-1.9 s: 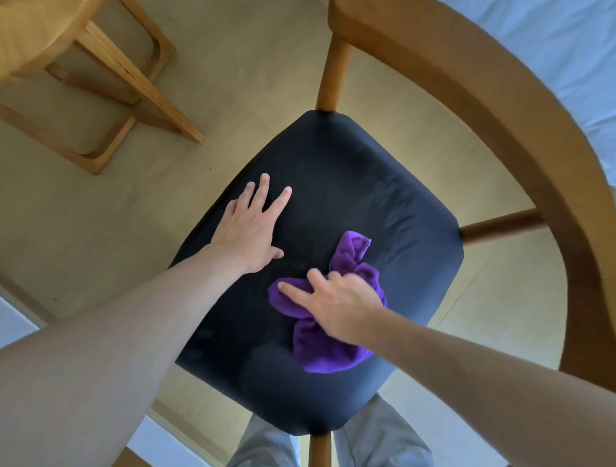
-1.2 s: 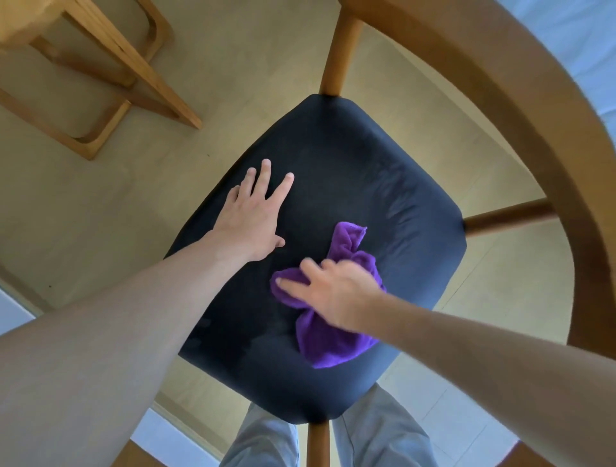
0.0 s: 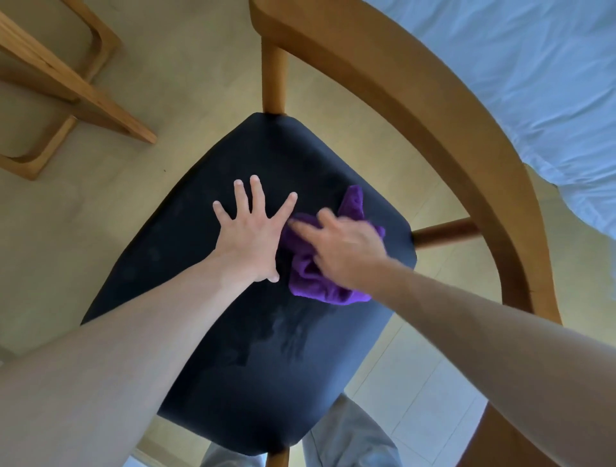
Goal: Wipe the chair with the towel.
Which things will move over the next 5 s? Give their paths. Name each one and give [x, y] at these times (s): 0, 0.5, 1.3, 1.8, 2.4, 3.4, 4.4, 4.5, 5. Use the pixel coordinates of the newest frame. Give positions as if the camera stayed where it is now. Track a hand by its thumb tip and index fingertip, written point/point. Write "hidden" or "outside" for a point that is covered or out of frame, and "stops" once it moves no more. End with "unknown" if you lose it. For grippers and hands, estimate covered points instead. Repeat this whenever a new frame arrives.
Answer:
purple towel: [329, 258] [331, 234] [333, 255] [361, 282] [354, 277] [318, 358] [357, 285] [358, 293] [361, 290]
left hand: [280, 277]/[291, 186] [278, 276]/[288, 185] [277, 259]/[294, 190] [273, 272]/[311, 234] [292, 294]/[302, 240] [292, 296]/[321, 229] [292, 316]/[322, 229] stops
right hand: [307, 245]/[293, 213] [320, 188]/[311, 157] [319, 241]/[318, 204] [356, 266]/[370, 229] [381, 244]/[393, 213] [345, 324]/[361, 288] [357, 250]/[378, 223] [374, 262]/[398, 240] [396, 256]/[415, 247]

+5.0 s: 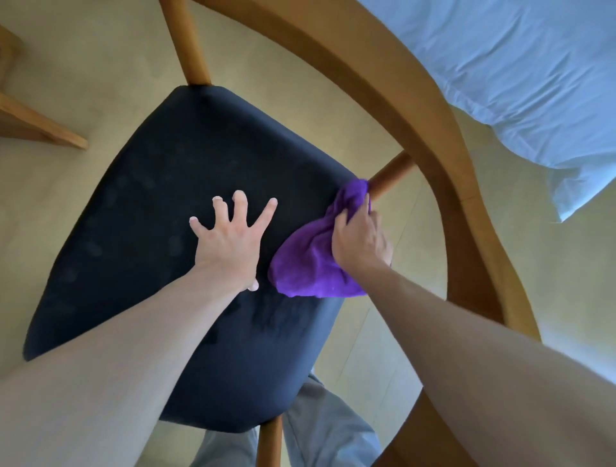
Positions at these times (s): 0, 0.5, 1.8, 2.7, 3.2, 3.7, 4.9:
purple towel: [321, 250] [312, 274] [289, 335] [285, 335] [270, 361] [253, 383] [269, 344]
left hand: [259, 287]/[271, 192] [261, 286]/[271, 189] [251, 297]/[300, 235] [253, 316]/[303, 236] [220, 358]/[254, 286] [205, 368]/[241, 289] [178, 345]/[185, 267]
right hand: [347, 209]/[365, 199] [336, 238]/[365, 223] [314, 313]/[341, 285] [322, 311]/[348, 284] [309, 339]/[331, 322] [275, 337]/[295, 323] [273, 284]/[297, 265]

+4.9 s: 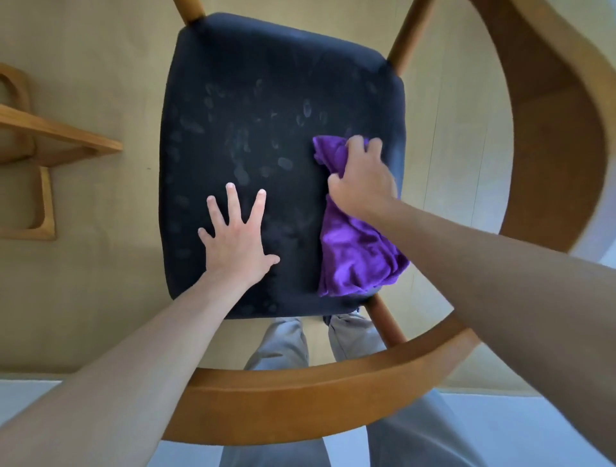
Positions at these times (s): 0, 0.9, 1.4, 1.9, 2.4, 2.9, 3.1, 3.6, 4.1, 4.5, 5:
purple towel: [351, 231] [351, 283] [340, 276] [332, 247] [287, 232] [311, 247] [304, 226] [274, 244] [335, 220] [289, 260] [319, 259]
left hand: [277, 257]/[258, 188] [254, 259]/[252, 194] [228, 281]/[228, 212] [225, 273]/[216, 207] [234, 275]/[214, 209] [238, 278]/[215, 208] [252, 273]/[222, 228] [265, 352]/[247, 336] [254, 366]/[204, 342] [238, 360]/[145, 388] [311, 367]/[242, 398]
right hand: [337, 177]/[352, 154] [301, 263]/[296, 249] [270, 265]/[278, 255] [246, 278]/[251, 263] [236, 192]/[234, 170] [284, 223]/[267, 207] [263, 182]/[251, 150] [289, 288]/[252, 262] [346, 293]/[329, 288] [225, 306]/[195, 292] [267, 335]/[258, 335]

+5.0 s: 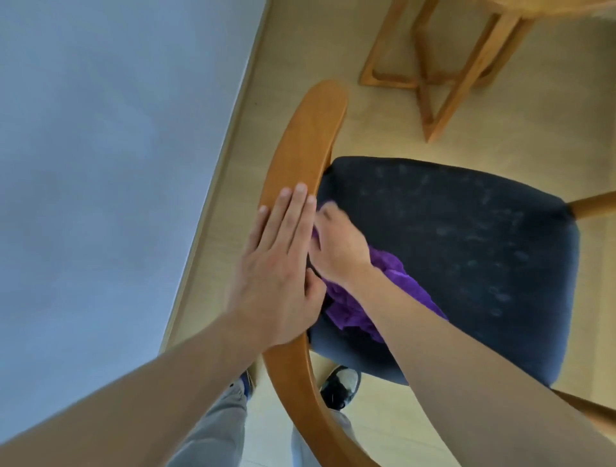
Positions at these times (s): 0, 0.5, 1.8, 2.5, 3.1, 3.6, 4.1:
purple towel: [371, 289] [376, 284] [407, 330] [404, 328] [440, 340] [481, 342] [446, 351]
left hand: [313, 262]/[308, 198] [312, 264]/[305, 198] [310, 258]/[306, 194] [308, 255]/[304, 195] [316, 285]/[326, 227] [341, 404]/[328, 392] [342, 410]/[326, 395]
right hand: [306, 231]/[306, 223] [315, 310]/[297, 290] [352, 377]/[348, 371] [345, 357]/[344, 356] [380, 376]/[368, 366] [456, 394]/[409, 369] [382, 391]/[370, 367]

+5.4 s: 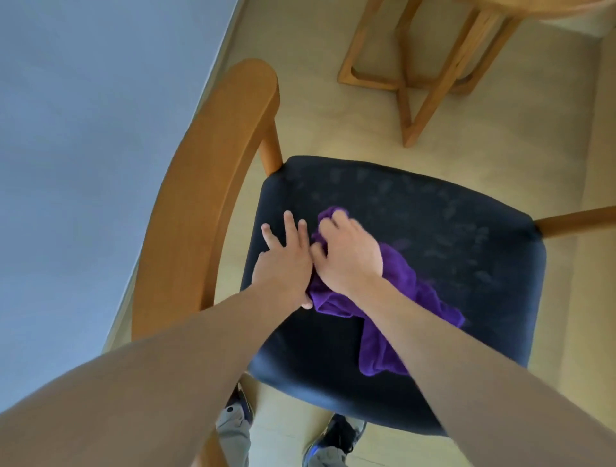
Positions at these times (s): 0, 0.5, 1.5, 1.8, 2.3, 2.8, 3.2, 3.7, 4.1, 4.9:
purple towel: [383, 294] [383, 271] [384, 270] [406, 272] [414, 279] [430, 272] [415, 261] [396, 314] [440, 323] [422, 384]
left hand: [313, 300]/[303, 219] [309, 302]/[301, 222] [335, 217]/[355, 216] [328, 247]/[343, 249] [345, 273]/[343, 221] [348, 295]/[373, 207] [349, 295]/[373, 210] [351, 297]/[377, 210] [371, 344]/[414, 257] [366, 349]/[409, 259]
right hand: [317, 242]/[323, 238] [308, 196]/[313, 197] [378, 186]/[384, 187] [431, 208]/[436, 207] [415, 205]/[415, 205] [477, 200]/[478, 207] [437, 185]/[436, 184] [412, 259]/[415, 254] [508, 296]/[511, 291] [505, 384]/[514, 383]

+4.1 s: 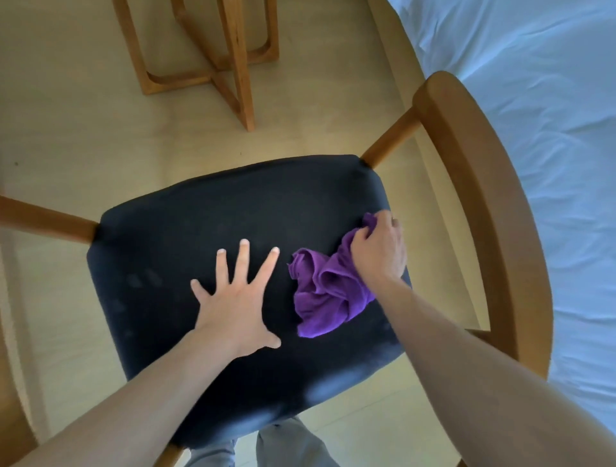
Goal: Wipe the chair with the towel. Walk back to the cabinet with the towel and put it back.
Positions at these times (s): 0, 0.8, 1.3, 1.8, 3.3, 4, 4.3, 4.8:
purple towel: [332, 282] [345, 340] [326, 352] [239, 368] hidden hidden hidden hidden
left hand: [281, 343]/[273, 247] [283, 347]/[273, 248] [281, 344]/[271, 253] [206, 399]/[211, 397] unknown
right hand: [366, 230]/[367, 225] [400, 297]/[405, 293] [375, 308]/[384, 304] [232, 318]/[223, 314] unknown

